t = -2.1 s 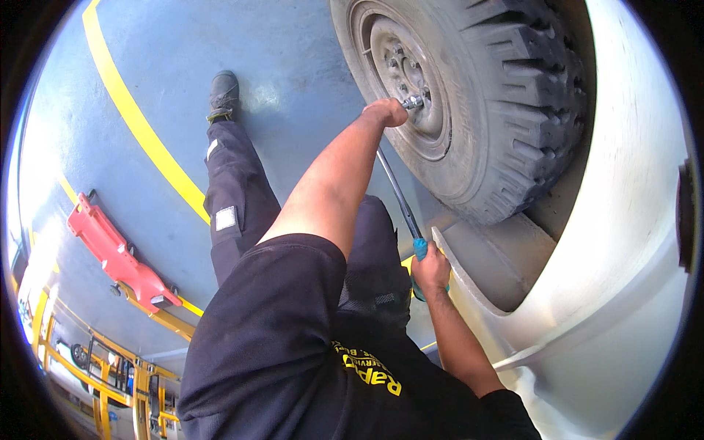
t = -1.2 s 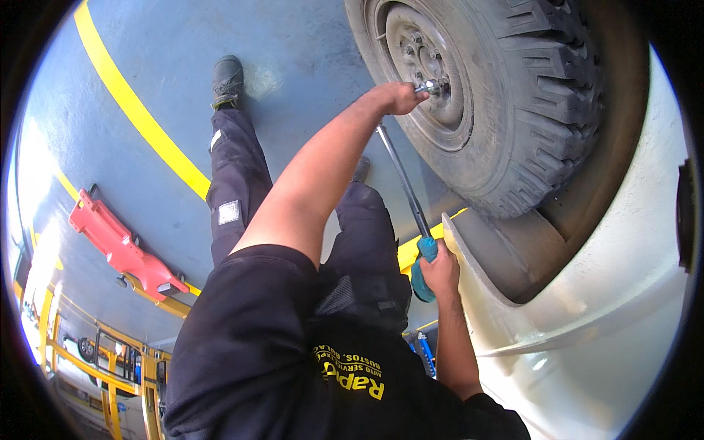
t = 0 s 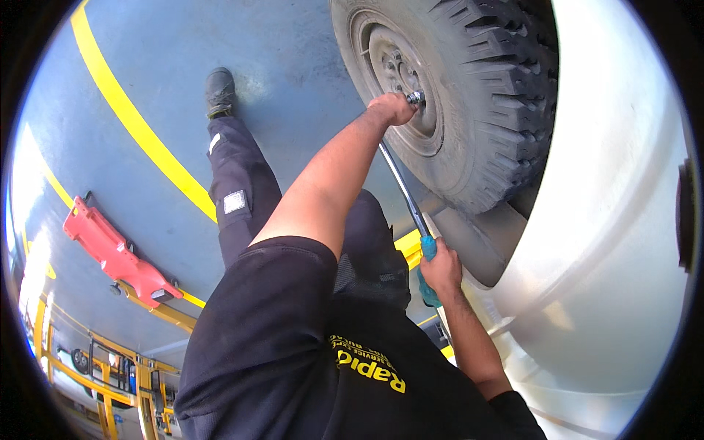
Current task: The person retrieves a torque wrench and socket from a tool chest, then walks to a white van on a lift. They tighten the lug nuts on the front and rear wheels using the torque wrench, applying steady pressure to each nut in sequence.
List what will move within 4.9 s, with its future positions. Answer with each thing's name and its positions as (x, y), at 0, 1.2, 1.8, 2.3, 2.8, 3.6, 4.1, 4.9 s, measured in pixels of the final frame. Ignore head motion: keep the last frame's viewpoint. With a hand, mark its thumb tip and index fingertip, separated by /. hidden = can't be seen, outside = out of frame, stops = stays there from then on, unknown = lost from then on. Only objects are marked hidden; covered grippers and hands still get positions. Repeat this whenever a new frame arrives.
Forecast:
chrome torque wrench with socket extension: (401, 187) (391, 168) (394, 173) (400, 169) (396, 171) (302, 191) hidden hidden
teal cloth rag: (427, 271) (415, 249) (419, 257) (437, 274) (424, 258) (400, 281) hidden hidden
left hand: (415, 108)/(401, 103) (407, 79)/(389, 79) (409, 85)/(394, 87) (401, 79)/(392, 77) (410, 82)/(393, 76) (232, 123)/(231, 121) unknown
right hand: (427, 256)/(435, 246) (416, 240)/(425, 227) (419, 244)/(428, 232) (436, 255)/(448, 237) (422, 243)/(433, 231) (390, 269)/(395, 241) unknown

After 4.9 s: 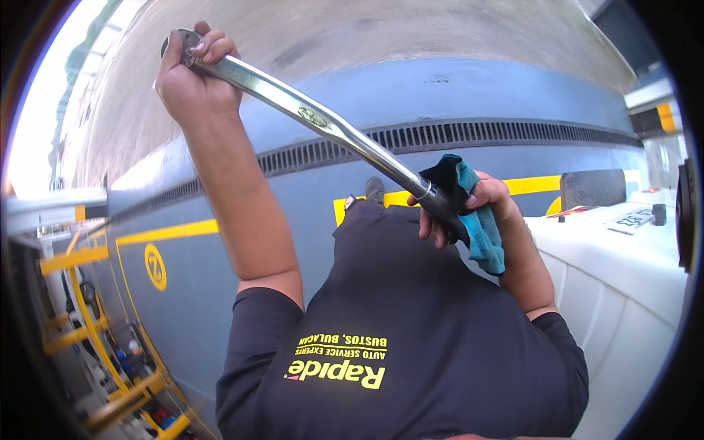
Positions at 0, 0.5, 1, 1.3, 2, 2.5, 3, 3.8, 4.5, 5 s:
chrome torque wrench with socket extension: (324, 121) outside hidden hidden hidden hidden hidden hidden (660, 318) (650, 319)
teal cloth rag: (473, 217) (582, 53) hidden hidden hidden hidden hidden hidden (662, 305) (661, 301)
right hand: (478, 207)/(417, 199) (586, 50)/(552, 29) unknown

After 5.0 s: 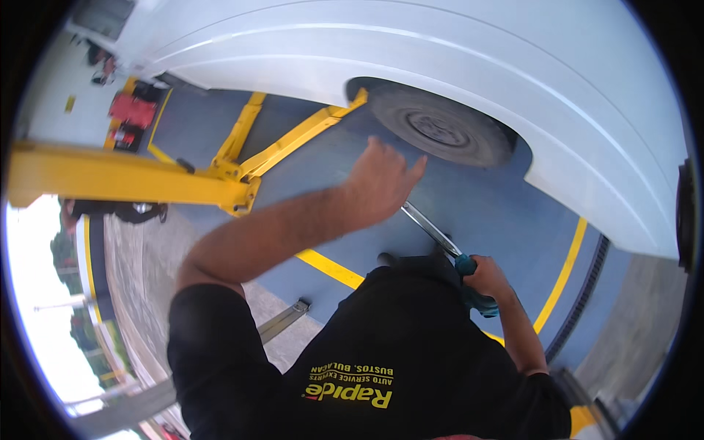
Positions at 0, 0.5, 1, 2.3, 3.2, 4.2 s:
chrome torque wrench with socket extension: (432, 231) (479, 235) (429, 207) (325, 156) (350, 135) (359, 139)
teal cloth rag: (473, 286) (482, 284) (402, 247) (365, 169) (380, 146) (377, 157)
left hand: (395, 190)/(413, 161) (442, 244)/(437, 232) (393, 237)/(386, 244) (299, 151)/(296, 141) (310, 128)/(311, 122) (321, 131)/(314, 124)
right hand: (466, 274)/(467, 267) (476, 288)/(479, 280) (413, 231)/(409, 229) (389, 171)/(388, 170) (399, 151)/(403, 158) (393, 156)/(401, 160)

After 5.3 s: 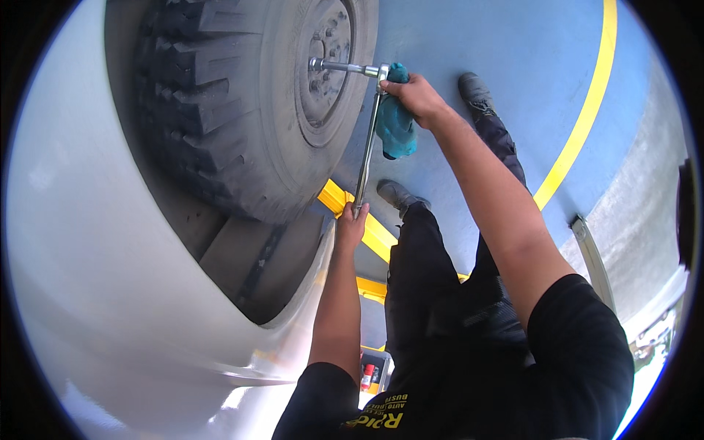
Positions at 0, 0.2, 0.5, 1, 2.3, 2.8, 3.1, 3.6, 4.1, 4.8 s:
chrome torque wrench with socket extension: (368, 148) (371, 145) (371, 151) (365, 164) (368, 153) (370, 147) (367, 151) (372, 143) (372, 139) (374, 146)
teal cloth rag: (395, 117) (394, 120) (402, 121) (387, 133) (386, 128) (389, 122) (387, 128) (392, 123) (386, 125) (415, 129)
left hand: (367, 205)/(359, 210) (370, 198)/(362, 203) (369, 207)/(360, 211) (364, 226)/(351, 231) (362, 206)/(356, 209) (366, 202)/(358, 201) (364, 200)/(357, 201) (367, 197)/(360, 196) (369, 194)/(362, 192) (369, 204)/(364, 208)
right hand: (379, 84)/(386, 88) (381, 85)/(386, 90) (382, 75)/(392, 75) (365, 78)/(377, 71) (363, 68)/(378, 71) (364, 68)/(379, 70) (362, 66)/(377, 66) (364, 65)/(383, 60) (363, 68)/(377, 68) (413, 105)/(400, 90)

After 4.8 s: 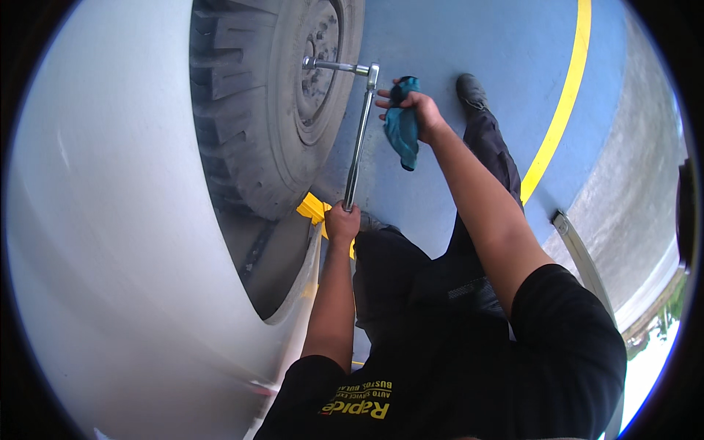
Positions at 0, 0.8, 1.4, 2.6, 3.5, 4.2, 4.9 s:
chrome torque wrench with socket extension: (359, 145) (358, 151) (356, 153) (377, 154) (361, 162) (354, 174) (356, 174)
teal cloth rag: (403, 124) (373, 114) (366, 110) (393, 104) (371, 130) (365, 126) (366, 125)
left hand: (355, 204)/(350, 209) (353, 198)/(349, 203) (354, 211)/(348, 216) (362, 230)/(354, 236) (366, 214)/(357, 219) (355, 235)/(341, 243) (350, 224)/(341, 228)
right hand: (401, 100)/(387, 88) (370, 84)/(370, 66) (356, 63)/(359, 65) (391, 62)/(388, 66) (356, 95)/(357, 91) (357, 89)/(359, 91) (362, 82)/(364, 87)

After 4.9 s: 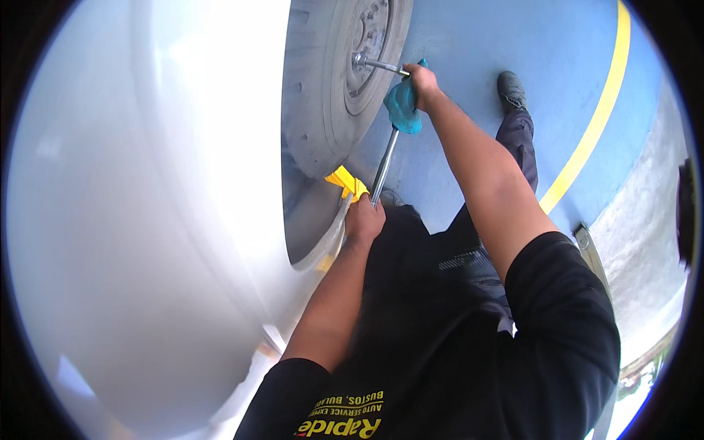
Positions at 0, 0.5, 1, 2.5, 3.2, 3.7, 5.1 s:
chrome torque wrench with socket extension: (389, 151) (389, 155) (389, 149) (415, 108) (404, 105) (394, 107) (397, 106)
teal cloth rag: (404, 106) (401, 111) (400, 100) (421, 60) (418, 69) (406, 70) (406, 68)
left hand: (379, 198)/(369, 202) (379, 192)/(368, 195) (383, 211)/(370, 212) (414, 177)/(396, 179) (398, 160)/(387, 156) (384, 182)/(369, 180) (390, 158)/(379, 161)
right hand: (403, 64)/(405, 69) (402, 57)/(407, 61) (400, 64)/(400, 67) (416, 20)/(416, 25) (404, 30)/(409, 28) (403, 25)/(408, 30) (403, 23)/(407, 29)

